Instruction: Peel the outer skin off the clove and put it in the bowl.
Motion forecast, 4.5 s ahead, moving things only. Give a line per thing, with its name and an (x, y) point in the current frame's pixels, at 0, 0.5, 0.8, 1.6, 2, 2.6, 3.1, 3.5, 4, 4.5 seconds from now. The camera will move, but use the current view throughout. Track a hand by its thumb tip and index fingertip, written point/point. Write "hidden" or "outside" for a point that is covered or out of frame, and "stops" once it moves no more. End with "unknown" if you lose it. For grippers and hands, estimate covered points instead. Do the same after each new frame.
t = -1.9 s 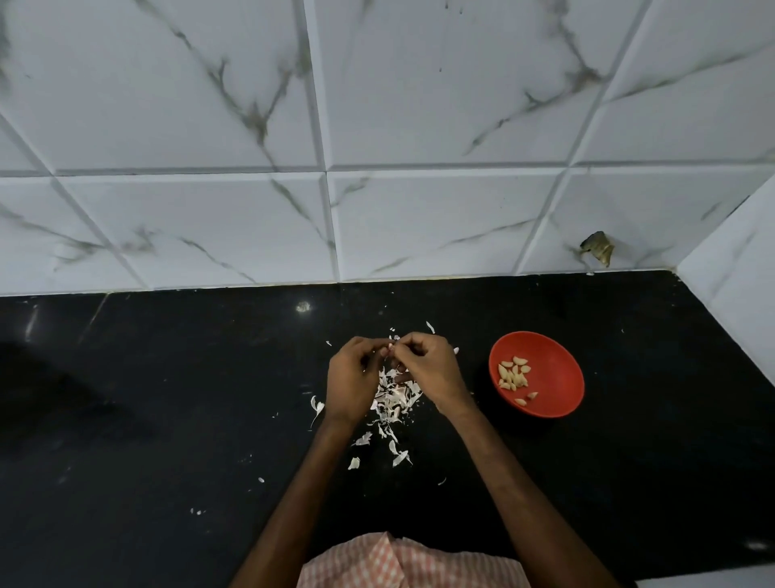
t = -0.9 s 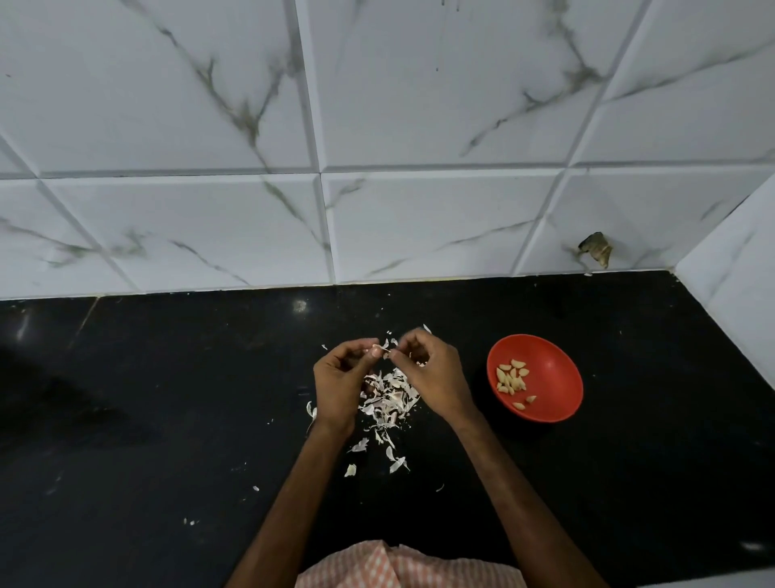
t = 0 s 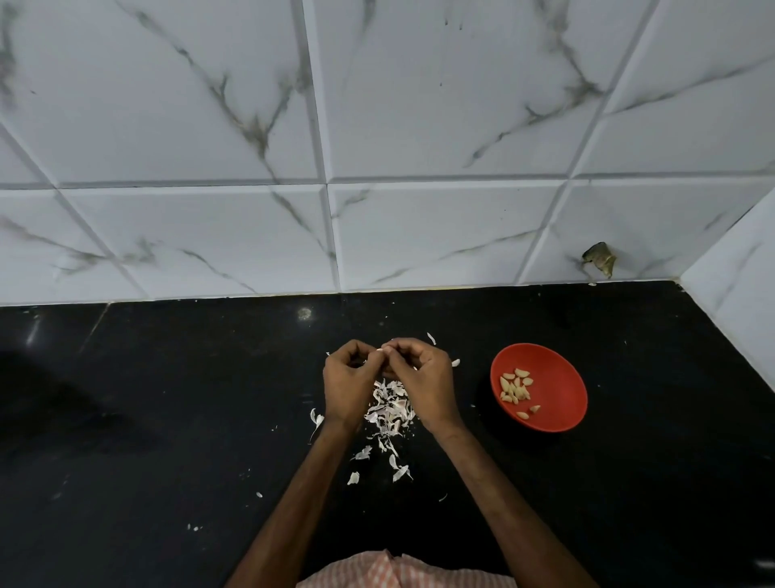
left hand: (381, 354)/(382, 363) (381, 352)/(383, 361) (383, 355)/(382, 363) (384, 354)/(393, 363) (384, 350)/(393, 362) (363, 344)/(375, 350) (361, 378)/(361, 365) (385, 354)/(388, 346) stops
right hand: (387, 351)/(382, 349) (393, 348)/(387, 341) (391, 347)/(385, 345) (397, 352)/(392, 353) (396, 349)/(388, 347) (403, 355)/(393, 345) (401, 355)/(396, 345) (397, 355)/(395, 347) stops

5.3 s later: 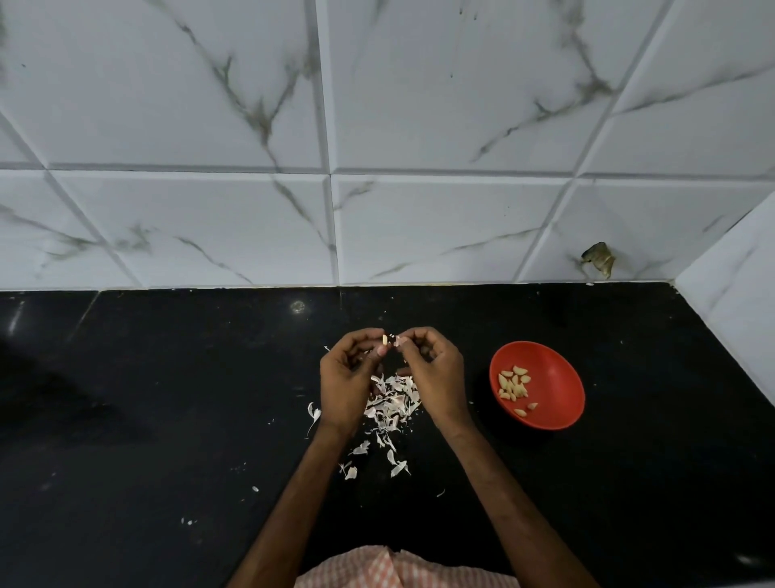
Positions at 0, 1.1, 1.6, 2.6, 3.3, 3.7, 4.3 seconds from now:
small garlic clove: (385, 339) (522, 389) hidden hidden hidden hidden hidden
garlic clove: hidden hidden hidden (403, 413) (423, 384) (430, 363) (408, 389)
pile of garlic skins: (391, 406) (391, 406) (399, 391) (385, 398) (393, 396) (388, 402) (384, 403)
left hand: (381, 348)/(379, 334) (408, 366)/(419, 361) (397, 421)/(392, 414) (332, 414)/(321, 386) (361, 403)/(364, 398) (369, 383)/(373, 375) (360, 420)/(359, 389)
right hand: (403, 342)/(399, 341) (527, 365)/(514, 358) (437, 398)/(433, 389) (400, 417)/(403, 411) (420, 391)/(420, 380) (428, 362)/(432, 359) (409, 397)/(404, 392)

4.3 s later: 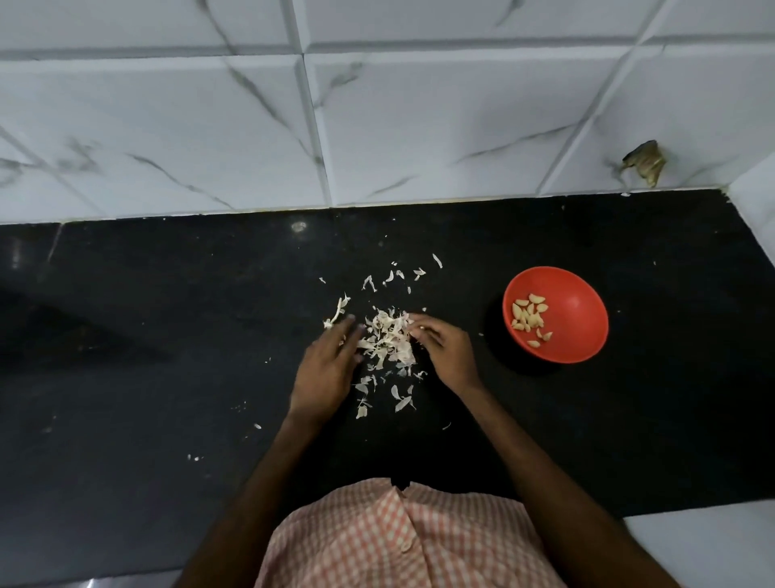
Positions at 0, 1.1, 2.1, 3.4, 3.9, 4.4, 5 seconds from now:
garlic clove: (412, 324) (462, 316) (399, 271) (402, 270) (394, 256) (397, 260) (401, 264)
left hand: (361, 357)/(359, 325) (433, 352)/(417, 315) (395, 283)/(398, 278) (397, 276)/(402, 275) (391, 262)/(400, 251) (393, 264)/(395, 257) (396, 266)/(400, 265)
right hand: (413, 332)/(408, 327) (465, 316)/(460, 314) (395, 273)/(402, 272) (404, 274)/(401, 275) (400, 266)/(394, 271) (402, 261)/(410, 268) (402, 265)/(401, 260)

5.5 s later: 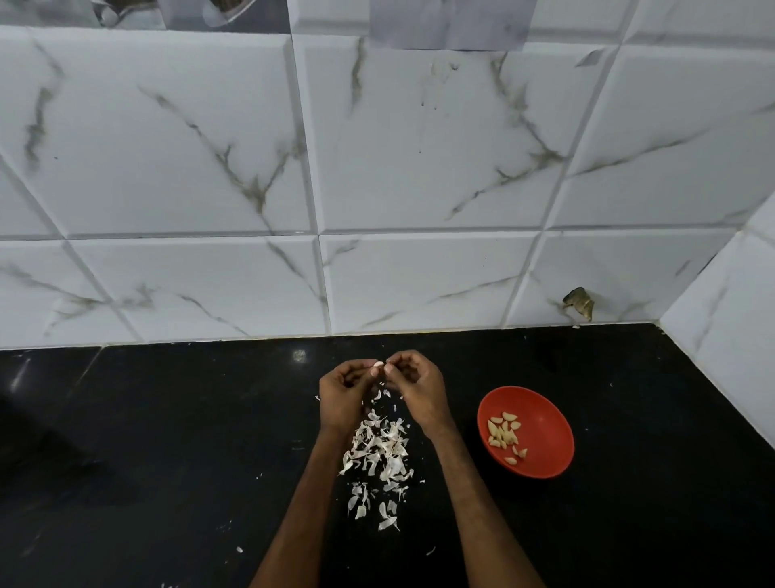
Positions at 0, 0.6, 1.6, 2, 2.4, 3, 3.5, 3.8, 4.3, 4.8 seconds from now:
garlic clove: (379, 365) (383, 362) (380, 337) (382, 337) (375, 336) (375, 325) (375, 330) (373, 329) (383, 333) (386, 337)
left hand: (377, 372)/(377, 368) (380, 365)/(386, 367) (374, 345)/(375, 342) (379, 345)/(386, 337) (380, 345)/(391, 338) (372, 333)/(382, 325) (371, 326)/(383, 329) (368, 328)/(380, 332) (383, 332)/(386, 333) (383, 335)/(391, 338)
right hand: (387, 369)/(387, 365) (391, 361)/(388, 357) (378, 340)/(387, 336) (381, 338)/(387, 333) (381, 337)/(380, 335) (376, 335)/(380, 334) (389, 338)/(392, 339) (392, 327)/(387, 325) (388, 335)/(387, 335) (392, 336)/(389, 337)

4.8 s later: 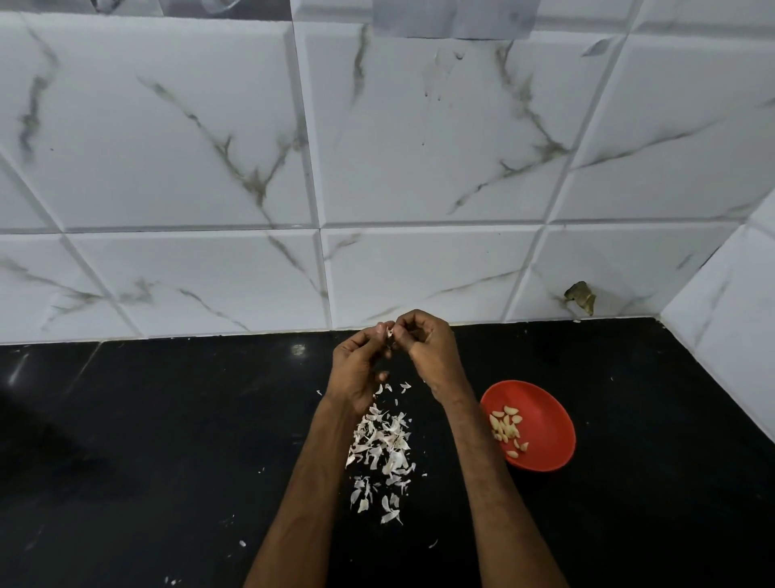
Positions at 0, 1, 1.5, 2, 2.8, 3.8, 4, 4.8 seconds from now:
left hand: (387, 329)/(394, 333) (383, 325)/(381, 334) (377, 324)/(377, 325) (384, 329)/(384, 319) (386, 329)/(389, 320) (385, 343)/(388, 338) stops
right hand: (395, 330)/(392, 331) (406, 331)/(400, 313) (398, 319)/(398, 335) (391, 323)/(389, 322) (395, 330)/(394, 326) (388, 342)/(390, 344) (395, 344)/(394, 344) (399, 334)/(397, 335)

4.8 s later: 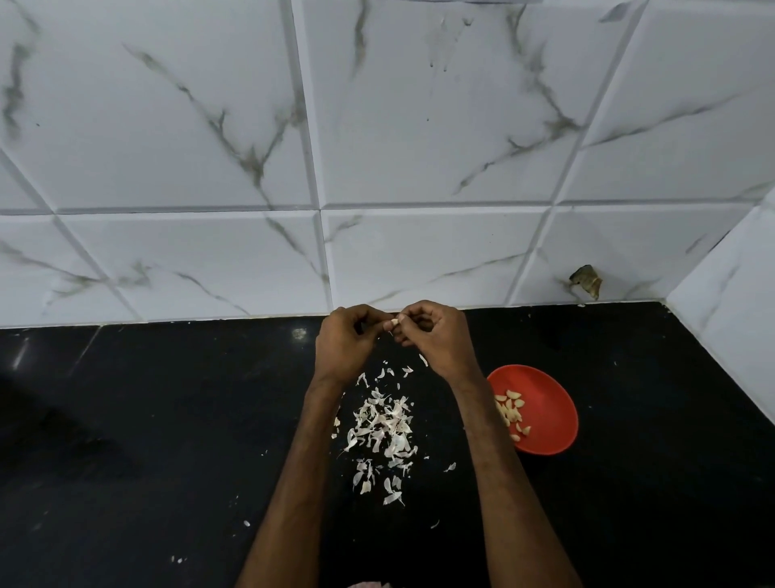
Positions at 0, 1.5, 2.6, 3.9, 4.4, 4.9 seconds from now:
garlic clove: (395, 321) (395, 314) (393, 313) (378, 310) stops
left hand: (393, 324)/(391, 322) (394, 321)/(392, 314) (387, 315)/(391, 313) (378, 310)/(376, 311) (378, 307)/(378, 304) (375, 306)/(380, 303)
right hand: (402, 319)/(399, 319) (393, 315)/(398, 317) (392, 313)/(398, 315) (381, 308)/(385, 312) stops

